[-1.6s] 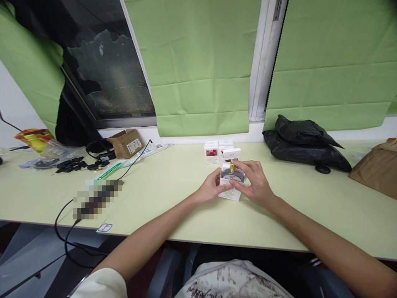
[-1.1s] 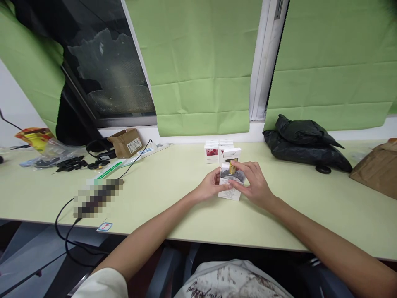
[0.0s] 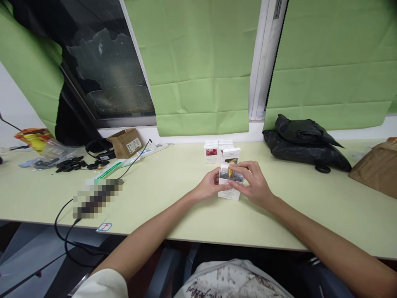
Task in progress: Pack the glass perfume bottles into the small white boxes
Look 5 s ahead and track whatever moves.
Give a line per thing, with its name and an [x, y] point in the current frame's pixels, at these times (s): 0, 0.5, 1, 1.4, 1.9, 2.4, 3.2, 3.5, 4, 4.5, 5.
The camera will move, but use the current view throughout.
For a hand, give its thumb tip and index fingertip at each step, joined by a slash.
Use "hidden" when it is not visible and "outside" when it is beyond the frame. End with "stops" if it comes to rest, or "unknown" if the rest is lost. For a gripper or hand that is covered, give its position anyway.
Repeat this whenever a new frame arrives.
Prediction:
left hand: [232, 186]/[232, 173] [233, 186]/[233, 173] [233, 186]/[233, 172] [233, 187]/[232, 174] [232, 186]/[232, 175] [233, 184]/[230, 173] [229, 182]/[219, 168] [229, 180]/[215, 169] [230, 183]/[222, 174] stops
right hand: [232, 181]/[229, 167] [232, 181]/[228, 169] [232, 181]/[227, 172] [232, 182]/[227, 174] [232, 183]/[228, 178] [235, 180]/[230, 176] [237, 178]/[233, 171] [235, 180]/[232, 178] [235, 180]/[231, 178] [241, 173]/[245, 170] [237, 178]/[236, 175]

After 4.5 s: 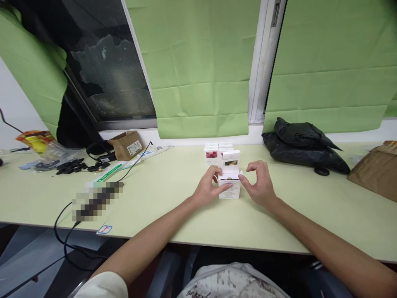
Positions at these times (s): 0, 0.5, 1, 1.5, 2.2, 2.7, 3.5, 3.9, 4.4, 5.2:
small white perfume box with dark gold picture: [230, 185] [229, 187] [229, 186] [229, 186] [228, 187] [226, 187] [226, 185] [223, 183] [209, 169] [210, 164]
glass perfume bottle with gold cap: hidden hidden [231, 169] [231, 169] [231, 169] [231, 169] [231, 169] [231, 169] [230, 174] [238, 173]
left hand: [230, 185]/[222, 177] [231, 186]/[222, 177] [227, 182]/[220, 178] [222, 179]/[223, 174] [224, 182]/[225, 179] [218, 180]/[226, 179] [227, 186]/[221, 173] [226, 185]/[220, 179] [212, 169]/[204, 168] [208, 169]/[202, 161]
right hand: [241, 175]/[245, 172] [237, 180]/[237, 178] [240, 177]/[239, 179] [239, 179]/[237, 175] [239, 180]/[234, 181] [237, 182]/[235, 180] [236, 183]/[232, 177] [239, 175]/[237, 169] [234, 179]/[235, 172] [243, 175]/[243, 173]

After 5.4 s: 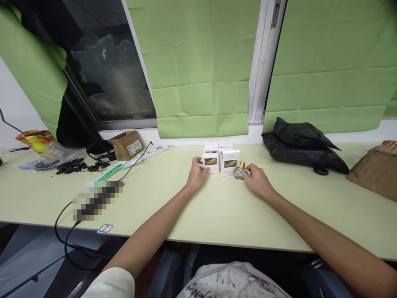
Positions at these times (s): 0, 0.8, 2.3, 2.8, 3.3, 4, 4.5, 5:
small white perfume box with dark gold picture: [231, 162] [230, 163] [226, 172] [223, 175] stops
glass perfume bottle with gold cap: [240, 172] [246, 168] [237, 180] [237, 180] [241, 175] stops
left hand: [208, 168]/[202, 160] [223, 175]/[219, 157] [220, 171]/[221, 164] [226, 177]/[215, 165] [224, 175]/[214, 162] [224, 175]/[213, 162] [220, 172]/[208, 164] [219, 172]/[215, 168]
right hand: [245, 174]/[245, 172] [246, 171]/[246, 163] [237, 183]/[229, 174] [238, 183]/[230, 175] [241, 177]/[236, 171] [242, 176]/[238, 169] stops

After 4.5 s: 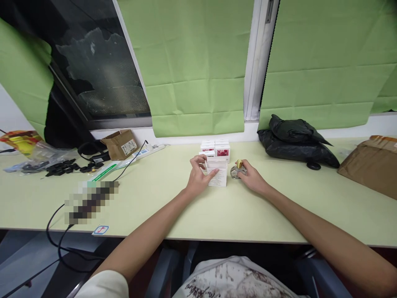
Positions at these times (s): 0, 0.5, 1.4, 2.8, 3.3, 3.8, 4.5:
left hand: [217, 170]/[204, 162] [215, 169]/[211, 165] [218, 173]/[212, 161] stops

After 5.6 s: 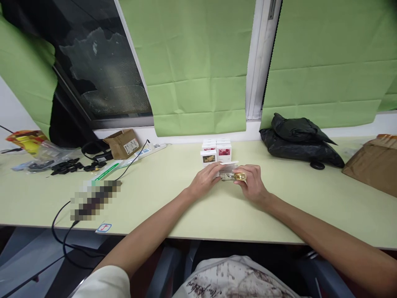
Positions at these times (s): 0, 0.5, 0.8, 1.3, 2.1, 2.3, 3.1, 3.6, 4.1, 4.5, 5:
small white perfume box with dark gold picture: [226, 170] [226, 171] [226, 172] [226, 174] [229, 179] stops
glass perfume bottle with gold cap: [232, 176] [234, 170] [234, 170] [231, 172] [232, 168] [232, 167] [230, 169] stops
left hand: [219, 177]/[225, 166] [225, 182]/[226, 164] [226, 182]/[226, 164] [226, 182]/[226, 165] [231, 180]/[228, 169] [231, 179]/[228, 169] [231, 179]/[228, 168] [231, 179]/[228, 167] [231, 179]/[228, 168] [231, 180]/[226, 168] [228, 179]/[217, 165]
right hand: [236, 182]/[233, 172] [239, 174]/[237, 164] [239, 174]/[237, 164] [234, 177]/[231, 167] [235, 172]/[236, 156] [235, 171]/[234, 156] [233, 173]/[228, 160] [234, 175]/[228, 166] [233, 176]/[228, 171] [233, 176]/[229, 172] [235, 173]/[233, 164]

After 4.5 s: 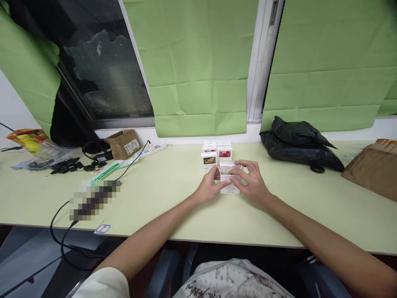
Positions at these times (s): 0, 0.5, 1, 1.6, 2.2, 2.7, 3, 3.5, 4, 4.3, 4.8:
left hand: [232, 181]/[227, 170] [229, 181]/[218, 166] [228, 180]/[218, 167] [228, 181]/[221, 169] [229, 182]/[224, 172] [229, 182]/[224, 172] [229, 182]/[224, 172] [223, 174]/[225, 172] stops
right hand: [234, 178]/[230, 173] [236, 174]/[235, 166] [237, 175]/[236, 170] [237, 176]/[236, 176] [236, 176]/[237, 176] [246, 168]/[247, 168] [244, 170]/[242, 170] [238, 174]/[235, 176] [237, 177]/[232, 175] [237, 177]/[232, 175] [241, 173]/[238, 165]

